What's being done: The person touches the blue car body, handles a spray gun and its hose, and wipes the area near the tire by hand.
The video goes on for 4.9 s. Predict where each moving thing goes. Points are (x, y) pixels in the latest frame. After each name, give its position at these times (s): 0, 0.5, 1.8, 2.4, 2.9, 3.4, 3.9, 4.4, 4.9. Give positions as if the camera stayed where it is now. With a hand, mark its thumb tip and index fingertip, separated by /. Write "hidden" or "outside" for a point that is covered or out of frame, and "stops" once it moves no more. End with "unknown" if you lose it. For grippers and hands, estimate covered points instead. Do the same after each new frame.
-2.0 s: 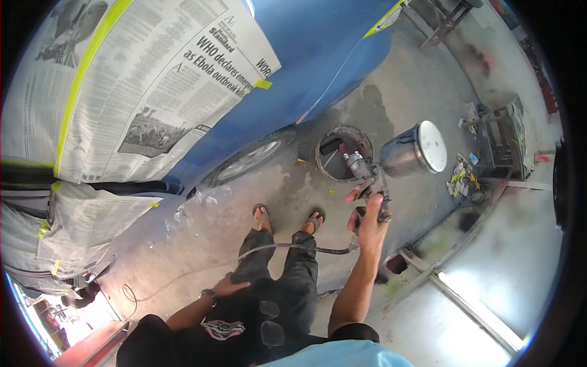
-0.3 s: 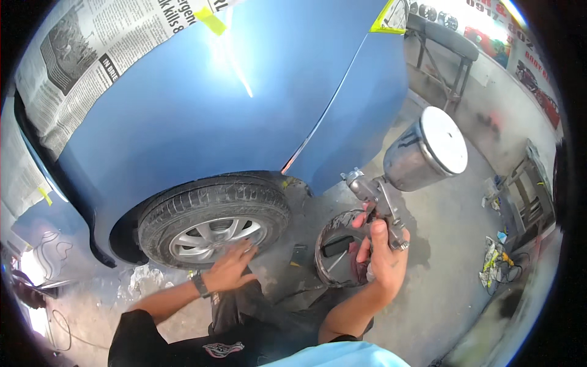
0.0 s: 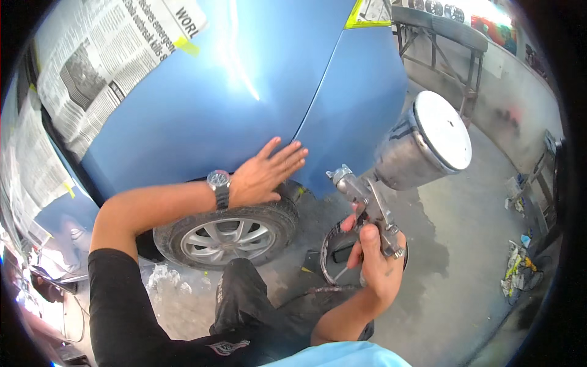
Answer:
metal paint spray gun with hose: (376, 188) (414, 200) (366, 206) (384, 205) (376, 209) (354, 208) (357, 207) (352, 208) (363, 205)
left hand: (278, 203)/(303, 164) (328, 108)/(346, 60) (266, 205)/(298, 176) (308, 175)/(336, 142) (339, 97)/(351, 55) (258, 210)/(290, 179) (300, 159)/(320, 116) (321, 111)/(329, 63) (279, 184)/(298, 134)
right hand: (365, 222)/(354, 216) (417, 229)/(394, 214) (358, 228)/(348, 224) (382, 228)/(369, 216) (375, 235)/(360, 234) (351, 234)/(340, 226) (352, 237)/(343, 219) (352, 239)/(341, 219) (360, 239)/(349, 217)

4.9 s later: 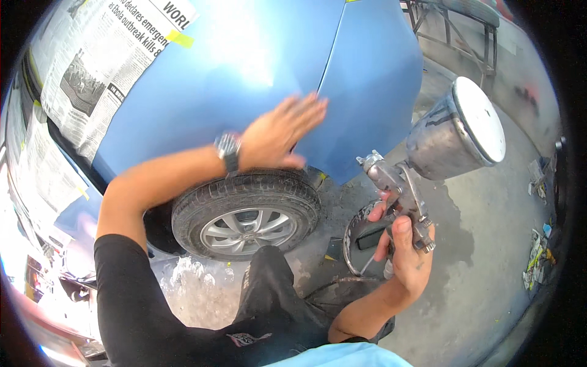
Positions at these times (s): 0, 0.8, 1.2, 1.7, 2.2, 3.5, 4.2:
metal paint spray gun with hose: (401, 178) (410, 181) (414, 182) (405, 179) (395, 182) (369, 165) (379, 176)
thin-framed eyeglasses: hidden hidden hidden (293, 359) (293, 359) (293, 359) (285, 319)
left hand: (305, 163)/(322, 109) (339, 31)/outside (305, 153)/(335, 115) (286, 188)/(323, 172) (283, 223)/(301, 183) (193, 273)/(240, 226) (267, 259)/(277, 265)
right hand: (402, 216)/(385, 194) (411, 218)/(388, 199) (417, 216)/(395, 195) (410, 214)/(392, 192) (403, 227)/(382, 198) (368, 184)/(362, 183) (347, 210)/(365, 193)

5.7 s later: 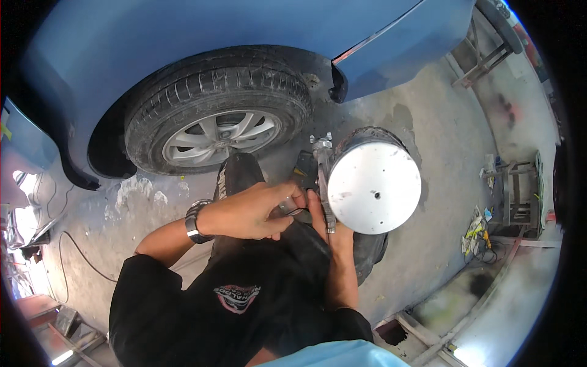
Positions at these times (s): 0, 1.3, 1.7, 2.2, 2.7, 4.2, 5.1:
metal paint spray gun with hose: (349, 182) (380, 175) (427, 198) (454, 276) (465, 252) (428, 207) (411, 139)
thin-framed eyeglasses: (292, 209) (292, 201) (310, 237) (321, 306) (336, 314) hidden hidden
left hand: (292, 218)/(299, 204) (274, 181)/(284, 178) (242, 205)/(266, 195) (257, 276)/(278, 255) (214, 256)/(242, 225) (118, 335)/(133, 359) (359, 253)/(371, 248)
right hand: (310, 198)/(324, 175) (325, 194)/(349, 170) (371, 217)/(387, 188) (404, 327)/(452, 243) (435, 305)/(432, 232) (449, 251)/(397, 212) (411, 170)/(385, 167)

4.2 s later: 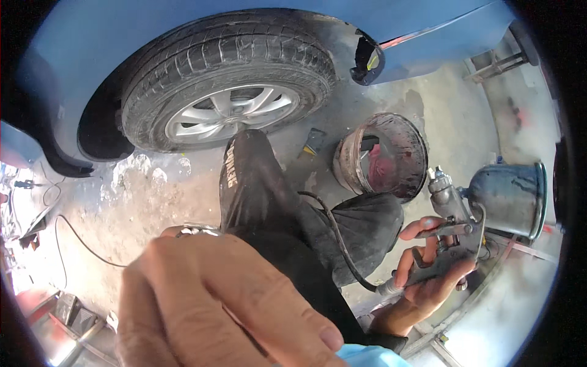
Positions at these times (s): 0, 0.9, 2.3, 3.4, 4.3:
metal paint spray gun with hose: (464, 222) (466, 157) (446, 154) (406, 127) (404, 128)
left hand: outside (391, 255)/(401, 250) (377, 81)/(372, 54) (270, 180)/(270, 173) (273, 180)/(272, 173)
right hand: (478, 268)/(432, 219) (468, 193)/(431, 175) (439, 169)/(413, 166) (394, 129)/(382, 144) (390, 131)/(379, 145)

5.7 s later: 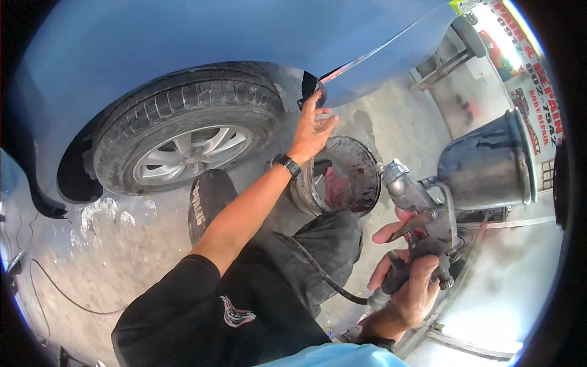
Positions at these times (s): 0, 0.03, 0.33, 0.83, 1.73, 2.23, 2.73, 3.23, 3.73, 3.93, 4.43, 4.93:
metal paint spray gun with hose: (438, 206) (440, 207) (437, 183) (437, 166) (435, 182) (427, 157) (423, 131) (419, 130) (429, 122) (414, 128) (401, 128) (389, 134)
blue car bumper: (390, 57) (390, 58) (387, 60) (384, 62) (395, 72) (384, 60) (375, 55) stops
left hand: (336, 118)/(322, 90) (336, 118)/(322, 90) (337, 121)/(322, 94) (323, 98)/(316, 87) (322, 115)/(309, 87) (343, 126)/(323, 93) stops
right hand: (439, 261)/(407, 212) (439, 261)/(408, 212) (431, 228)/(408, 194) (434, 206)/(409, 180) (435, 226)/(407, 191) (412, 197)/(399, 174) (403, 155)/(396, 149) (400, 150)/(395, 149) (411, 138)/(400, 140) (391, 148)/(387, 151) (377, 150)/(371, 161) (363, 156)/(366, 153)

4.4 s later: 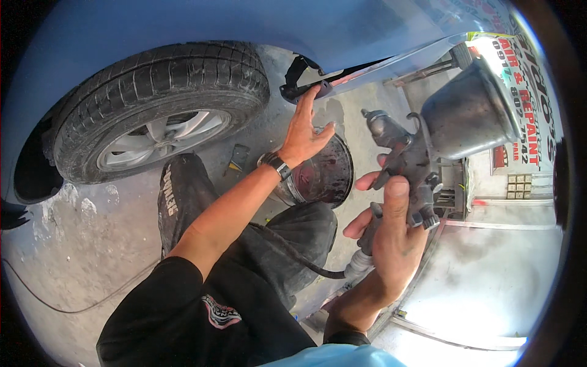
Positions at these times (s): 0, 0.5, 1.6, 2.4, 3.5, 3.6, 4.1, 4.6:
metal paint spray gun with hose: (416, 154) (402, 155) (404, 163) (404, 170) (382, 160) (377, 161) (377, 160) (361, 154)
right hand: (395, 172)/(379, 176) (381, 177)/(370, 164) (383, 188)/(372, 171) (388, 200)/(374, 178) (355, 182)/(353, 174) (352, 182)/(349, 176) (345, 181)/(349, 173) (320, 182)/(336, 172)

